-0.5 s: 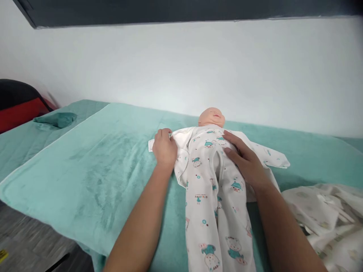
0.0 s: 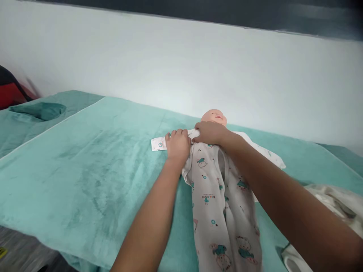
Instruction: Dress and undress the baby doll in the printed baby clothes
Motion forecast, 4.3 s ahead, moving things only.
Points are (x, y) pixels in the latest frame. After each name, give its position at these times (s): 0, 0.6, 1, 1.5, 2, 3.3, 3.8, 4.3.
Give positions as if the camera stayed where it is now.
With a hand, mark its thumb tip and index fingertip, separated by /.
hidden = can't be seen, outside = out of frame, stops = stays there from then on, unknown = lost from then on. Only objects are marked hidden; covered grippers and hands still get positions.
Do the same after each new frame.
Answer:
baby doll: (216, 147) (221, 150) (229, 151) (223, 152) (218, 143) (200, 140) (194, 145) (200, 142)
white baby top with teal print: (188, 160) (189, 160) (194, 162) (191, 162) (187, 157) (247, 169) (248, 170) (254, 176)
white baby pants with teal print: (224, 208) (224, 208) (224, 208) (224, 208) (224, 208) (224, 208) (224, 208) (224, 199)
left hand: (187, 137)/(187, 136) (181, 134)/(183, 132) (178, 135)/(182, 130) (180, 135)/(183, 126) (176, 141)/(175, 128) (238, 130)/(240, 128) (239, 134)/(236, 129) (210, 141)/(202, 135)
right hand: (194, 140)/(197, 134) (198, 144)/(194, 137) (201, 133)/(199, 132) (196, 134)/(193, 130) (246, 144)/(239, 138) (269, 150)/(264, 141) (280, 141)/(279, 135) (226, 142)/(229, 140)

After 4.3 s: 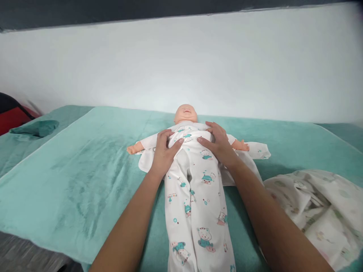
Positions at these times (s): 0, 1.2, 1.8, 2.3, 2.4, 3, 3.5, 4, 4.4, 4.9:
white baby pants with teal print: (196, 196) (197, 206) (197, 213) (196, 215) (196, 214) (193, 206) (192, 211) (198, 216) (199, 216) (194, 238)
left hand: (180, 141)/(174, 135) (172, 141)/(167, 158) (175, 188)/(169, 185) (172, 219)/(170, 193) (172, 212)/(168, 198) (175, 223)/(172, 199) (172, 246)/(169, 200) outside/(183, 223) outside/(183, 228) outside
right hand: (198, 139)/(203, 136) (205, 140)/(219, 150) (207, 178)/(225, 187) (206, 202)/(216, 195) (208, 199)/(222, 203) (206, 217)/(213, 207) (212, 262)/(215, 214) outside/(223, 233) outside/(224, 241) outside

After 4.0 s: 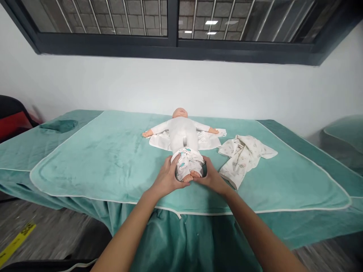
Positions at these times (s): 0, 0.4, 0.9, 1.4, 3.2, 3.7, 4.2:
baby doll: (182, 132) (182, 132) (182, 132) (182, 132) (182, 132) (168, 120) (136, 125)
white baby pants with teal print: (188, 164) (188, 164) (186, 172) (182, 153) (159, 170) stops
left hand: (190, 186)/(180, 155) (186, 177)/(181, 156) (182, 174)/(182, 168) (174, 152)/(172, 150) (177, 136)/(176, 138) (159, 114)/(162, 117) (126, 125)/(122, 125)
right hand: (192, 177)/(199, 158) (196, 169)/(199, 162) (201, 172)/(199, 171) (212, 162)/(206, 153) (183, 117)/(189, 115) unknown

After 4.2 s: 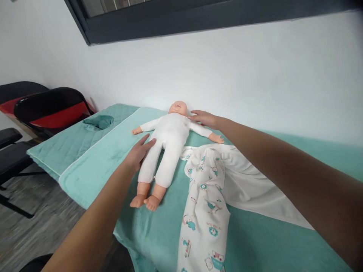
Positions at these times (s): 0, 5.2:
baby doll: (170, 133) (175, 140)
right hand: (188, 118)/(188, 117) outside

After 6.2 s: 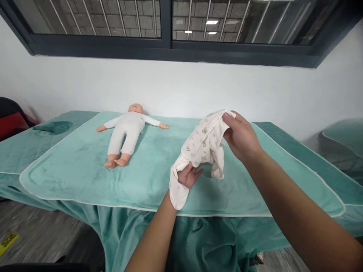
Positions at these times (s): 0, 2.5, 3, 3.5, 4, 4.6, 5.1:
cream printed baby top: (183, 174) (146, 164) (149, 162) (147, 165) (163, 175) (156, 158) (189, 154)
cream printed baby pants: (209, 138) (252, 161) (238, 166) (246, 171) (265, 182) stops
left hand: (192, 163)/(193, 154) (128, 184)/(123, 180) (136, 176)/(132, 175) (139, 171)/(135, 171) (162, 208)/(164, 224) (102, 165)/(97, 152) (146, 122)/(149, 118)
right hand: (223, 114)/(220, 119) (239, 159)/(248, 151) (233, 178)/(233, 163) unknown

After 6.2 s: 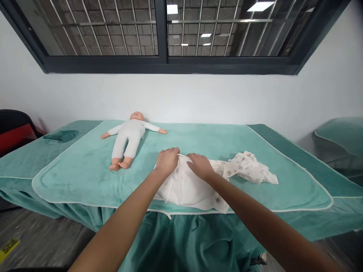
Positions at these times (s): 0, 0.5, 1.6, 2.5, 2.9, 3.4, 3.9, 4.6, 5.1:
cream printed baby top: (187, 185) (178, 144) (178, 154) (178, 148) stops
left hand: (175, 156)/(177, 155) (138, 131)/(143, 125) (156, 133)/(152, 135) (170, 136)/(165, 131) (172, 135)/(165, 129) (172, 139)/(167, 133) (172, 137)/(166, 134) (173, 139)/(167, 136) (174, 147)/(170, 142)
right hand: (190, 161)/(188, 157) (217, 137)/(207, 130) (201, 138)/(203, 138) (185, 140)/(187, 132) (184, 139)/(188, 132) (184, 139)/(189, 133) (184, 138)/(188, 133) (184, 139)/(187, 135) (183, 145)/(186, 139)

